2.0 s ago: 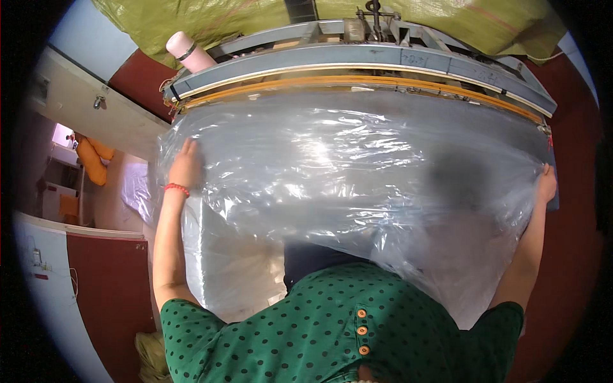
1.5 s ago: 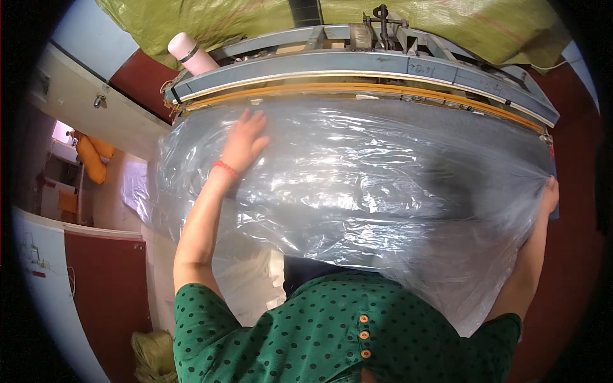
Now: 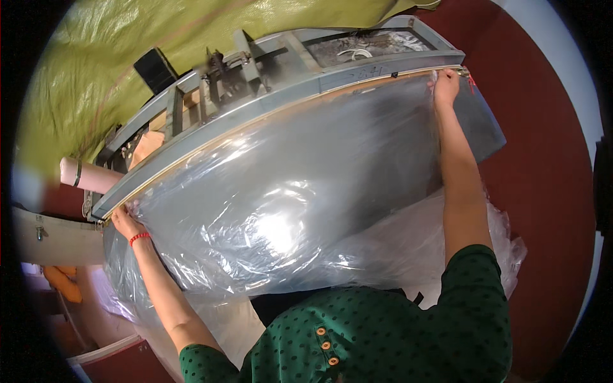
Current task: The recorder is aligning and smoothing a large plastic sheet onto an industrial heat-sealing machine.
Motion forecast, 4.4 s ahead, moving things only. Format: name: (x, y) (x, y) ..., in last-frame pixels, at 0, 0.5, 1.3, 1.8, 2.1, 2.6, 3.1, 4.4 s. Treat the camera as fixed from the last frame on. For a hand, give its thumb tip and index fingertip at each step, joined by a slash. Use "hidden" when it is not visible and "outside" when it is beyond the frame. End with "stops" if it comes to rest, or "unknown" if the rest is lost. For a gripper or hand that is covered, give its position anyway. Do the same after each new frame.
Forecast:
clear plastic sheet: (302, 211) (286, 206) (315, 232) (310, 252) (305, 248) (306, 226) (308, 224) (316, 203)
left hand: (120, 202)/(125, 203) (117, 234)/(115, 236) (197, 246)/(178, 224) (258, 326)/(231, 305) (257, 307)/(248, 301) (155, 214)/(151, 217) (157, 215)/(156, 214) (116, 205)/(123, 203)
right hand: (439, 70)/(443, 70) (338, 70)/(346, 54) (458, 116)/(461, 117) (459, 111)/(461, 110) (459, 111)/(462, 109) (459, 114)/(461, 113) (463, 116)/(464, 115) (423, 72)/(423, 73)

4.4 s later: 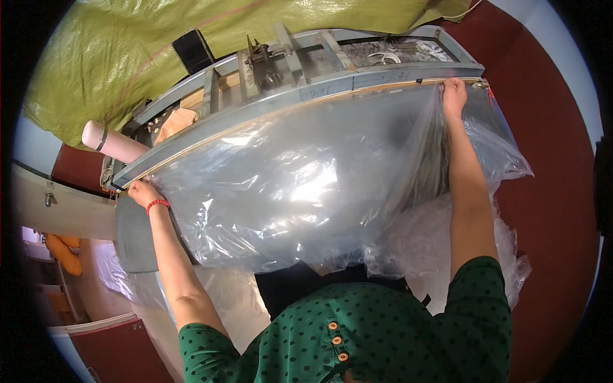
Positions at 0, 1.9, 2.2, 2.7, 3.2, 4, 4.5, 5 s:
clear plastic sheet: (335, 196) (451, 279) (410, 265) stops
clear plastic sheet: hidden (191, 322) (191, 322) (177, 310) (188, 313) (195, 333) (247, 268) (254, 219)
left hand: (136, 177)/(143, 176) (216, 269)/(216, 265) (187, 270)/(183, 264) (171, 280)/(167, 274) (138, 333)/(137, 332) (202, 294)/(186, 289) (108, 249)/(109, 245) (148, 205)/(139, 198)
right hand: (446, 81)/(446, 82) (554, 289)/(557, 291) (506, 227)/(510, 219) (482, 228)/(480, 225) (567, 193)/(568, 189) (375, 245)/(371, 236) (519, 161)/(516, 161) (494, 136)/(493, 129)

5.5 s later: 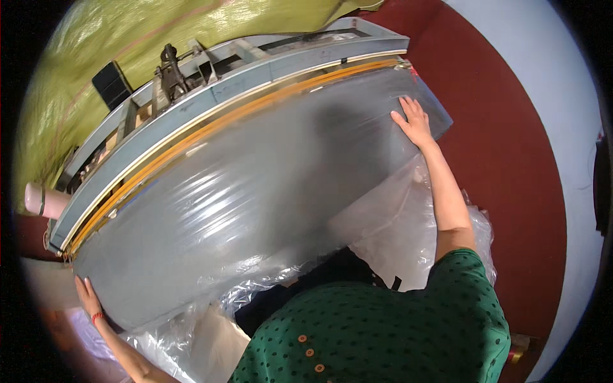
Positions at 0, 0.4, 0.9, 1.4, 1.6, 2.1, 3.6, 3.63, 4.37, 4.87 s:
clear plastic sheet: (249, 220) (242, 239) (182, 327) (187, 355) (190, 352) (190, 363) (196, 372) (196, 373) outside (191, 364)
left hand: (86, 280)/(77, 276) (78, 290)/(79, 295) outside outside outside outside outside outside (138, 359)/(137, 353) outside
right hand: (389, 114)/(397, 97) (390, 103)/(396, 85) (371, 64)/(373, 53) (282, 77)/(280, 53) (279, 77)/(277, 54) (194, 206)/(178, 202) (185, 204)/(178, 199) (185, 207)/(178, 201) (153, 325)/(153, 319) (133, 140)/(136, 133)

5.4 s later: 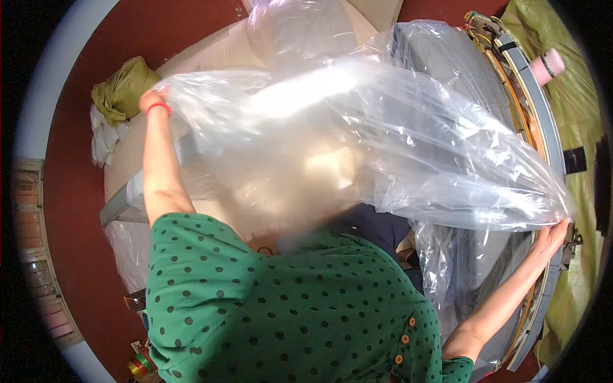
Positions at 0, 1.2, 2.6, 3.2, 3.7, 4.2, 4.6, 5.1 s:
clear plastic sheet: (369, 144) (510, 264) (471, 293) (471, 290) (471, 299) (475, 271) (411, 186) (449, 223)
right hand: (564, 207)/(561, 198) (535, 240)/(543, 240) (476, 360)/(480, 363) (481, 359)/(478, 364) (471, 371)/(466, 378) (476, 375)/(473, 377) (472, 379)/(470, 381) outside

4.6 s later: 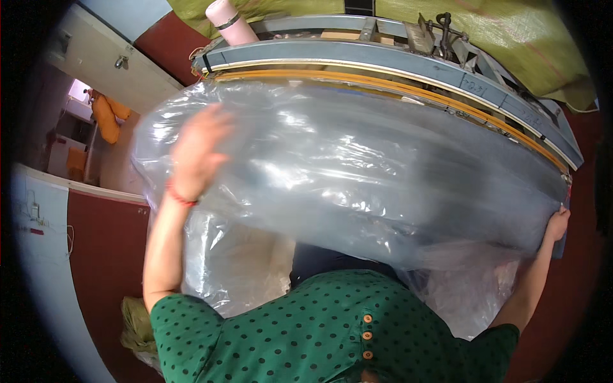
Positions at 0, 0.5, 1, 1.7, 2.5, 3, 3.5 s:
clear plastic sheet: (335, 187) (345, 199) (361, 198) (413, 172) (400, 181) (331, 205) (356, 198)
left hand: (208, 144)/(205, 124) (238, 130)/(235, 122) (235, 109)/(234, 107) (217, 76)/(218, 81) (225, 90)/(227, 90) (210, 131)/(208, 124) (286, 131)/(288, 128)
right hand: (563, 208)/(564, 210) (569, 221)/(569, 221) (578, 236)/(577, 232) (558, 164)/(558, 169) (576, 199)/(577, 198) (320, 131)/(328, 99) (421, 114)/(426, 116)

